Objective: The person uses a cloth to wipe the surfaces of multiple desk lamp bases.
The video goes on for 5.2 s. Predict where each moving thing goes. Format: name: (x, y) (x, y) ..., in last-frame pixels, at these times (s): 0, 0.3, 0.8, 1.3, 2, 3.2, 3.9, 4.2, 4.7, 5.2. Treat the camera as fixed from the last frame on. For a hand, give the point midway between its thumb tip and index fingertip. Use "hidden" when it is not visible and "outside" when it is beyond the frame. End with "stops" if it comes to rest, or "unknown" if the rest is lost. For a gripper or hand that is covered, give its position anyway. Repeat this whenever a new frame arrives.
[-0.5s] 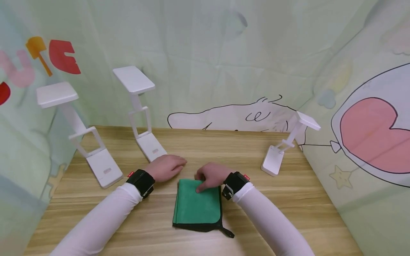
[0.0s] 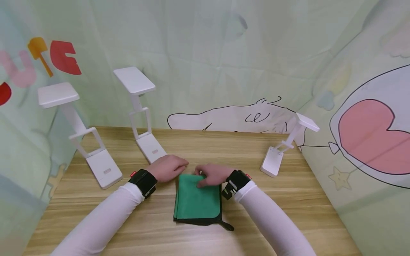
green cloth with black trim: (198, 199) (196, 193) (182, 175) (169, 165) (174, 162) (182, 161) (180, 158) (181, 158) (179, 161) (181, 151)
white folding desk lamp: (139, 111) (139, 111) (139, 111) (139, 111) (155, 114) (182, 119) stops
left hand: (192, 165) (187, 160) (160, 142) (136, 120) (154, 121) (180, 128) stops
right hand: (202, 182) (198, 177) (188, 160) (176, 152) (180, 149) (180, 161) (179, 155) (175, 165) (178, 171) (180, 157)

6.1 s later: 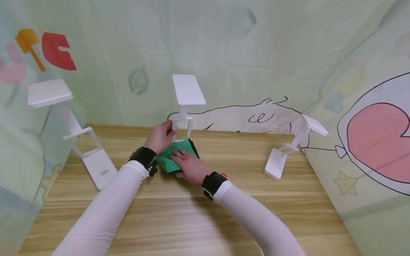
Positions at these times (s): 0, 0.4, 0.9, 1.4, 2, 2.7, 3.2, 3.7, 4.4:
green cloth with black trim: (177, 155) (182, 159) (179, 159) (182, 154) (175, 157) (184, 154) (182, 167) (177, 153) (187, 158)
right hand: (177, 165) (183, 167) (180, 168) (185, 164) (177, 167) (187, 162) (186, 175) (179, 163) (189, 165)

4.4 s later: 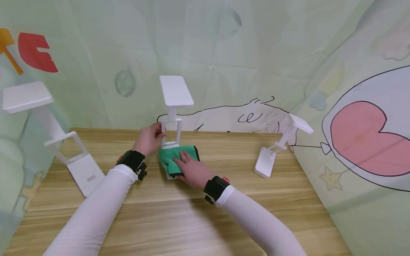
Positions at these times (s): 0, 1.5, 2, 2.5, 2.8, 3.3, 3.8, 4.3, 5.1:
green cloth with black trim: (177, 159) (171, 152) (178, 163) (170, 171) (166, 162) (172, 153) (178, 164) (166, 168) (173, 154)
right hand: (180, 167) (174, 159) (182, 172) (172, 181) (168, 172) (174, 159) (181, 172) (168, 178) (175, 161)

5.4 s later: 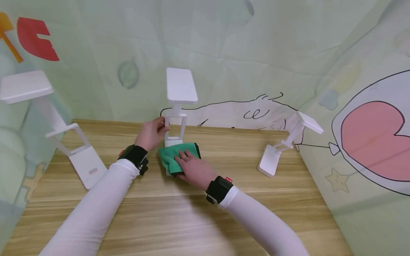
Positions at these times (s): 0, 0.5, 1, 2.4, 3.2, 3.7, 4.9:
green cloth with black trim: (178, 157) (172, 168) (167, 159) (179, 164) (167, 152) (174, 148) (166, 157)
right hand: (181, 166) (174, 178) (167, 167) (182, 172) (168, 161) (175, 155) (168, 165)

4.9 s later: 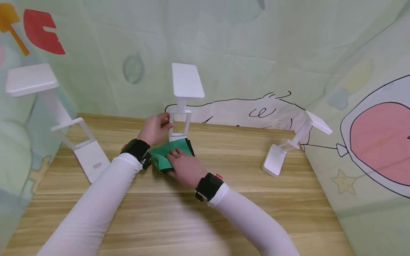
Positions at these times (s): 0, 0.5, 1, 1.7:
green cloth with black trim: (170, 154) (178, 147) (181, 155) (180, 160)
right hand: (172, 162) (180, 154) (183, 163) (185, 168)

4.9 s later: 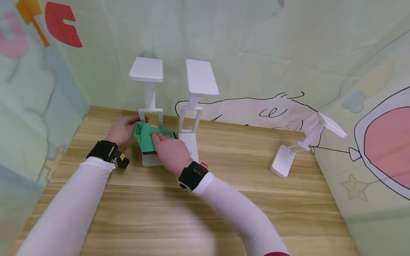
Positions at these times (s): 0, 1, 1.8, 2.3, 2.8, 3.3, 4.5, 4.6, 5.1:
green cloth with black trim: (152, 138) (153, 140) (147, 142) (154, 155) (144, 143) (153, 142) (147, 140) (147, 140) (151, 152)
right hand: (159, 144) (154, 150) (147, 151) (155, 165) (144, 153) (154, 151) (145, 147) (147, 146) (154, 160)

